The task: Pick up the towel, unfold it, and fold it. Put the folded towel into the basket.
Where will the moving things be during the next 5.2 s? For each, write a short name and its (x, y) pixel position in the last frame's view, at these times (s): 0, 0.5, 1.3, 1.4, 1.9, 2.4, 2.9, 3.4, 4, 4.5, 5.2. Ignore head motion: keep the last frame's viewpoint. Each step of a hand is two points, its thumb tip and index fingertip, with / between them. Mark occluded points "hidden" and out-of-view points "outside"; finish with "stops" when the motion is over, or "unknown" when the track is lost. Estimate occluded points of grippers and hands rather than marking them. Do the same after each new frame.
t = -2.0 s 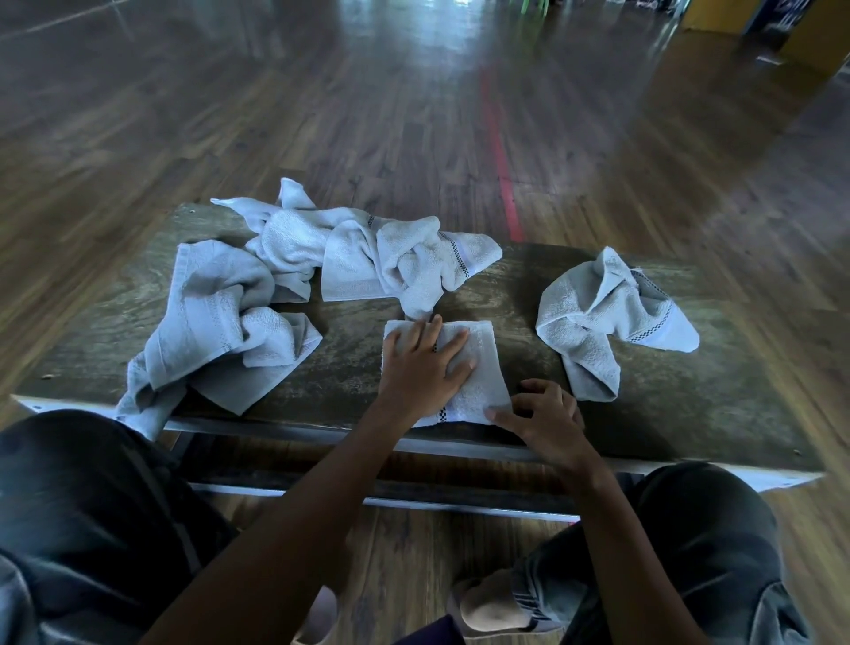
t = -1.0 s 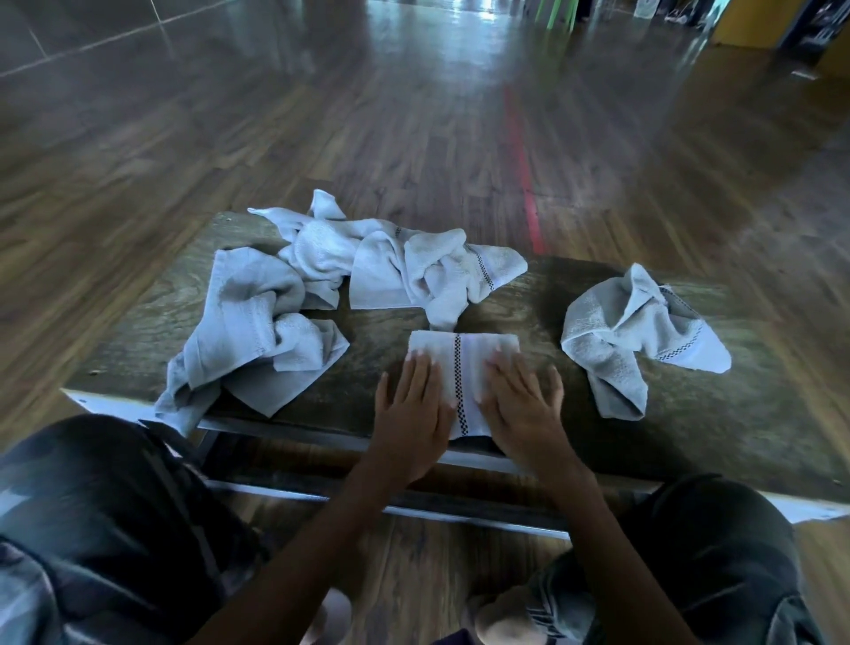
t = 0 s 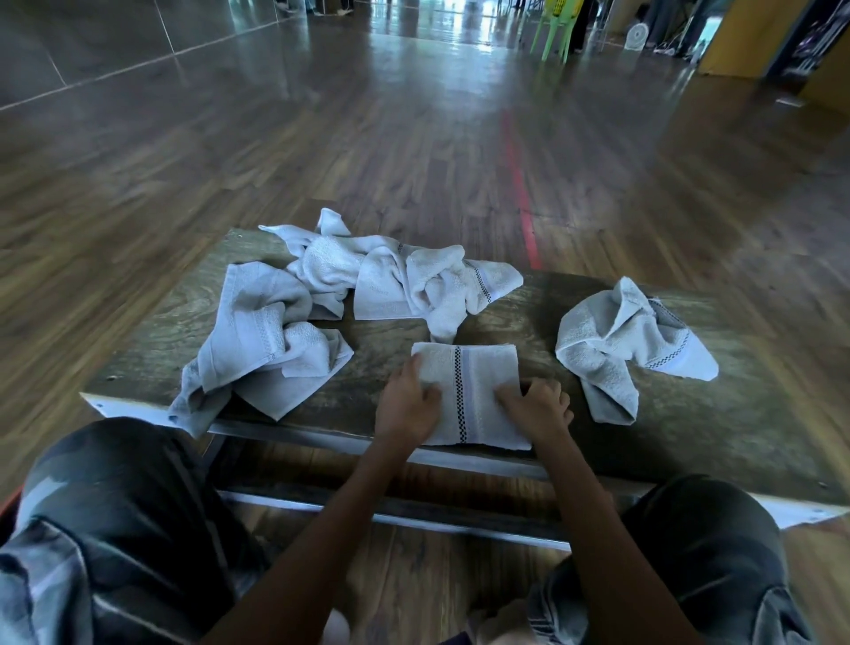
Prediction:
white towel with checkered stripe: (467, 395) (472, 390) (420, 385) (393, 377) (195, 417) outside (26, 597) (115, 597) (122, 600) (142, 571) (142, 571)
left hand: (437, 380)/(419, 351) (444, 367)/(425, 337) (381, 370)/(358, 336) (347, 366)/(321, 332) (94, 431)/(32, 406) outside outside (65, 625)/(24, 642) (95, 619)/(49, 627) (12, 628)/outside (3, 455)/outside
right hand: (499, 387)/(512, 390) (514, 368)/(518, 350) (461, 362)/(465, 339) (432, 351)/(436, 328) (227, 375)/(217, 346) outside (25, 542)/outside (110, 547)/(89, 544) (86, 591)/(82, 560) (61, 563)/(57, 553) (85, 415)/(94, 394)

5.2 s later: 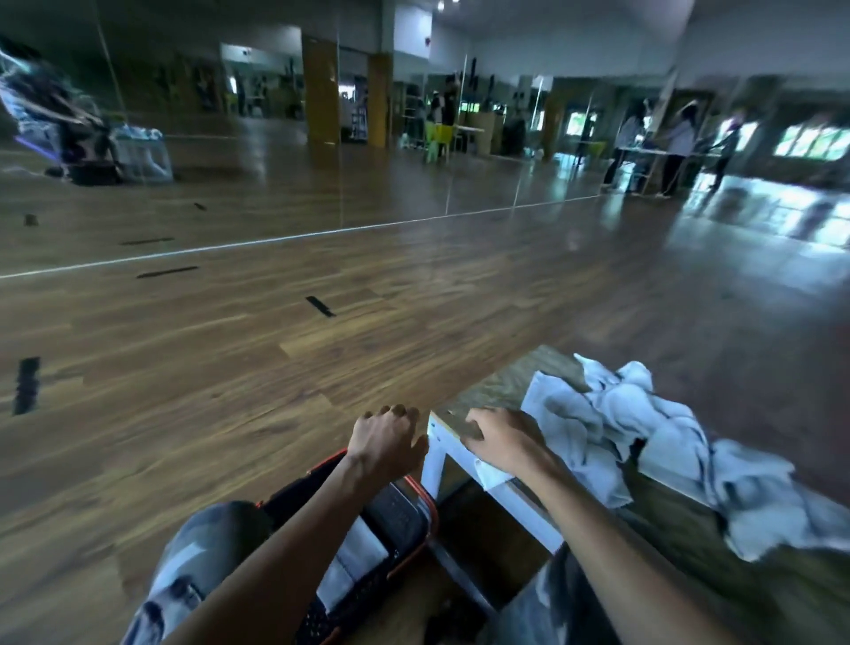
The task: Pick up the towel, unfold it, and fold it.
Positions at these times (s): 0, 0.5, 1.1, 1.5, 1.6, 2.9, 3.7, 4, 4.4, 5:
white towel with checkered stripe: (568, 436) (555, 435) (553, 427) (542, 429) (538, 430) (556, 415) (676, 417) (754, 434) (739, 455) (744, 465)
left hand: (428, 432)/(417, 413) (518, 452)/(510, 435) (521, 443)/(516, 431) (500, 433)/(504, 431) (495, 436)/(502, 436) (507, 303)/(519, 306) (678, 267)/(707, 274) (771, 257)/(799, 269) (796, 264)/(826, 275) (825, 296)/(844, 304)
right hand: (466, 434)/(469, 422) (572, 454)/(574, 440) (559, 463)/(563, 467) (546, 435)/(546, 441) (546, 433)/(543, 438) (553, 341)/(568, 331) outside outside outside (844, 390)/outside

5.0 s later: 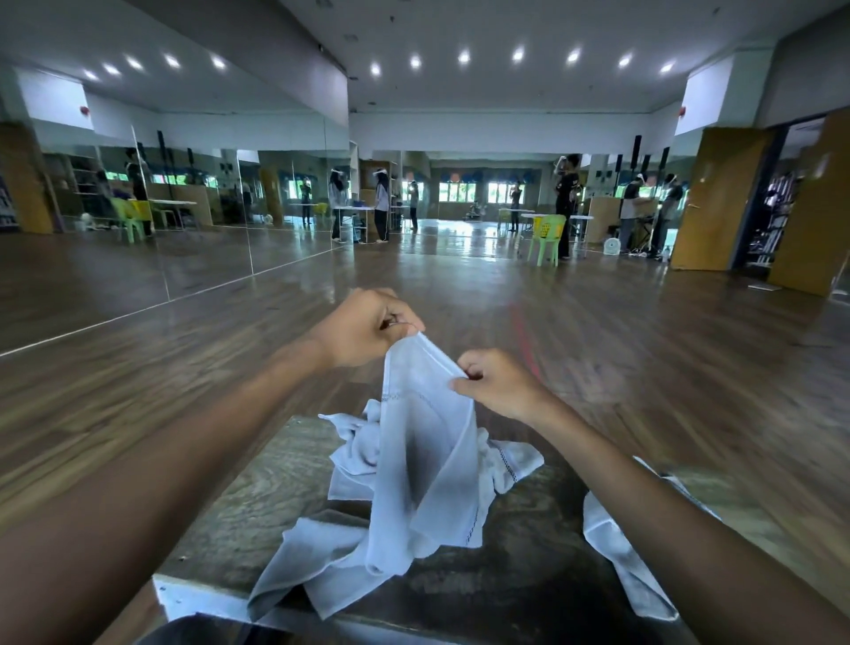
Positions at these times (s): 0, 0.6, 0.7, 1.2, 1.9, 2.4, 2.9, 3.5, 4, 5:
white towel with checkered stripe: (412, 479) (431, 460) (431, 459) (443, 384) (482, 284) (481, 303) (477, 360) (464, 505) (463, 458) (460, 534)
left hand: (413, 329)/(423, 332) (388, 322)/(397, 327) (385, 323)/(392, 329) (350, 226)/(359, 231) (343, 42)/(345, 54) (372, 117)/(371, 125) (387, 199)/(389, 207) (362, 481)/(374, 480) (387, 363)/(392, 361) (362, 576)/(371, 578)
right hand: (453, 387)/(469, 390) (560, 402)/(552, 399) (564, 408)/(560, 408) (584, 256)/(585, 267) (650, 59)/(640, 71) (617, 129)/(613, 134) (598, 207)/(592, 209) (564, 465)/(557, 467) (568, 372)/(561, 374) (570, 599)/(556, 594)

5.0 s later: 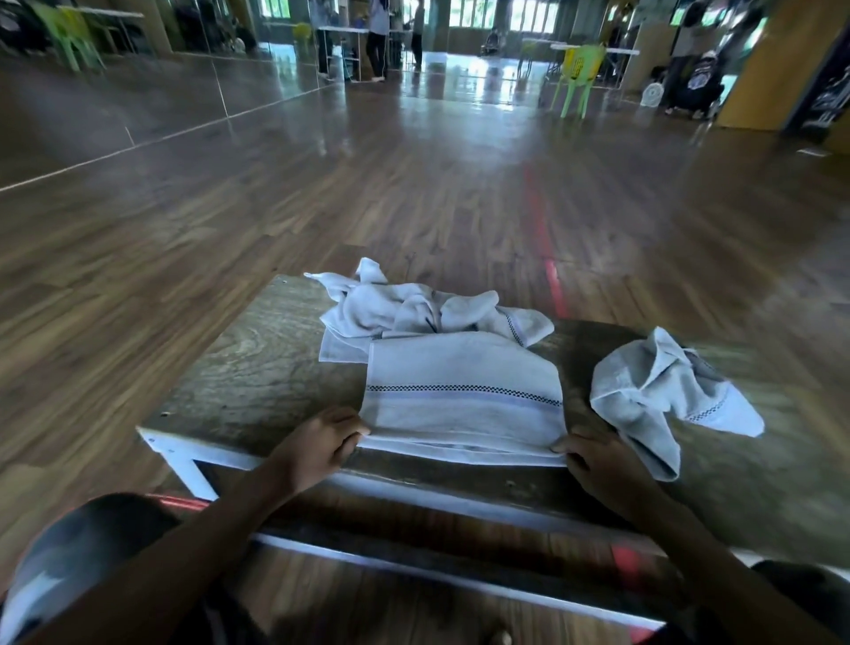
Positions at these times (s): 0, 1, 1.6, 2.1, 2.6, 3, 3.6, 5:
white towel with checkered stripe: (461, 399) (468, 422) (466, 429) (471, 422) (485, 390) (496, 370) (487, 427) (484, 427)
left hand: (356, 436)/(366, 437) (354, 450)/(367, 445) (352, 495)/(358, 460) (355, 438)/(366, 427) (351, 303)/(362, 303) (336, 275)/(351, 265) (345, 326)/(354, 318) (381, 418)/(384, 413)
right hand: (570, 461)/(556, 456) (576, 491)/(566, 485) (566, 524)/(566, 494) (595, 476)/(595, 471) (647, 327)/(637, 324) (691, 309)/(679, 307) (661, 360)/(653, 363) (607, 435)/(597, 435)

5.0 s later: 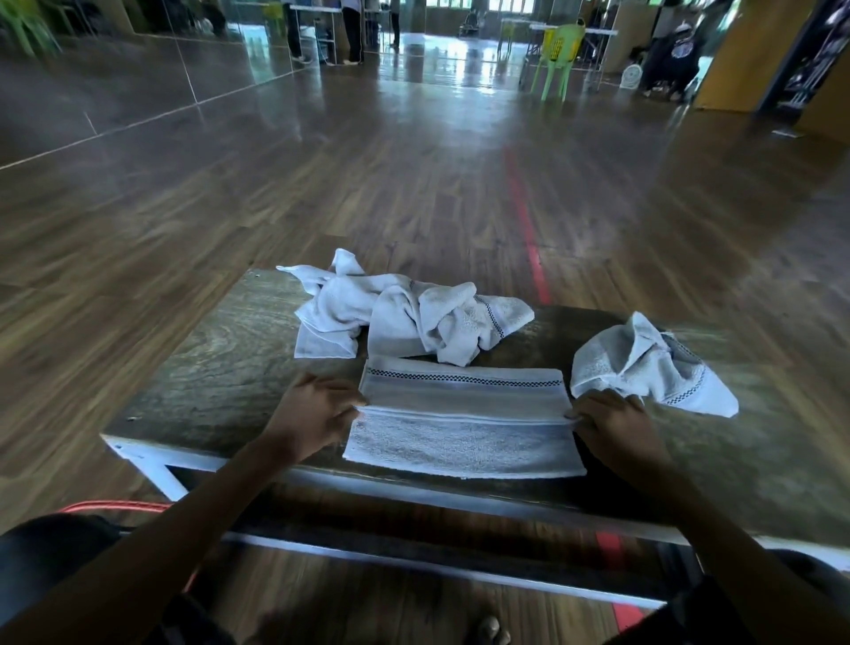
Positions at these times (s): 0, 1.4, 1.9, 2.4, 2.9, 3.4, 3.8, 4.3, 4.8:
white towel with checkered stripe: (464, 419) (461, 440) (460, 442) (462, 440) (462, 457) (458, 446) (456, 444) (461, 445) (450, 445)
left hand: (358, 414)/(362, 408) (349, 471)/(356, 459) (350, 479)/(352, 457) (347, 446)/(350, 431) (344, 391)/(343, 402) (369, 379)/(368, 372) (439, 431)/(437, 407) (386, 392)/(368, 362) (580, 525)/(567, 504)
right hand: (586, 421)/(577, 422) (584, 498)/(572, 479) (573, 512)/(573, 489) (593, 484)/(590, 469) (585, 413)/(594, 426) (553, 405)/(554, 415) (473, 427)/(481, 418) (547, 411)/(554, 405) (560, 407)/(552, 396)

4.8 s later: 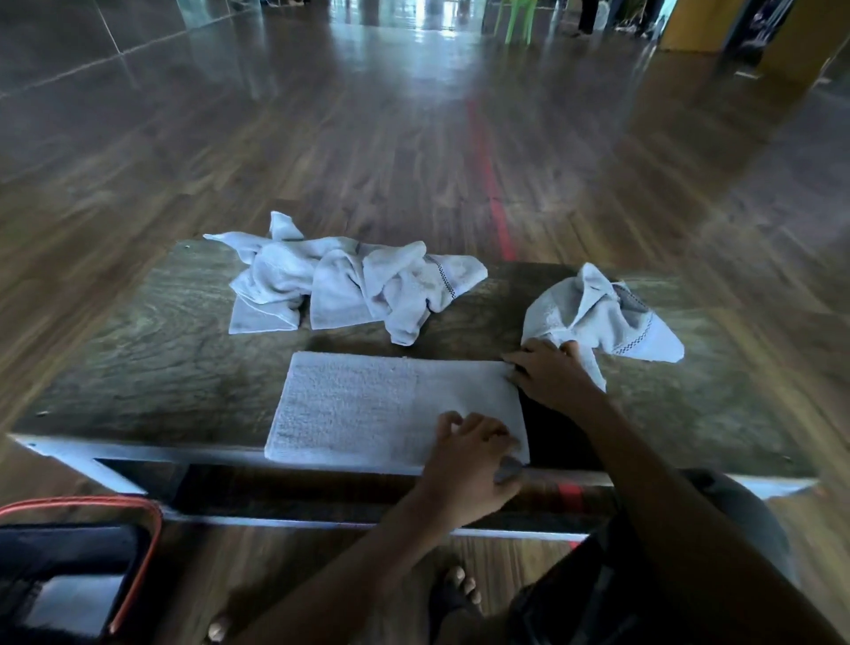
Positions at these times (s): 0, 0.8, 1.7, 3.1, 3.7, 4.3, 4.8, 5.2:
white towel with checkered stripe: (398, 412) (387, 404) (347, 405) (351, 449) (351, 442) (351, 446) (351, 443) (352, 435)
left hand: (525, 481)/(514, 461) (452, 429)/(442, 426) (279, 426)/(274, 436) (293, 397)/(295, 400) (301, 381)/(305, 383) (315, 388)/(316, 388) (308, 384)/(309, 388) (311, 373)/(313, 374)
right hand: (510, 365)/(503, 355) (483, 338)/(476, 339) (318, 345)/(314, 343) (389, 387)/(392, 385) (394, 377)/(393, 375) (396, 387)/(401, 388) (395, 377)/(398, 379) (394, 375)/(390, 377)

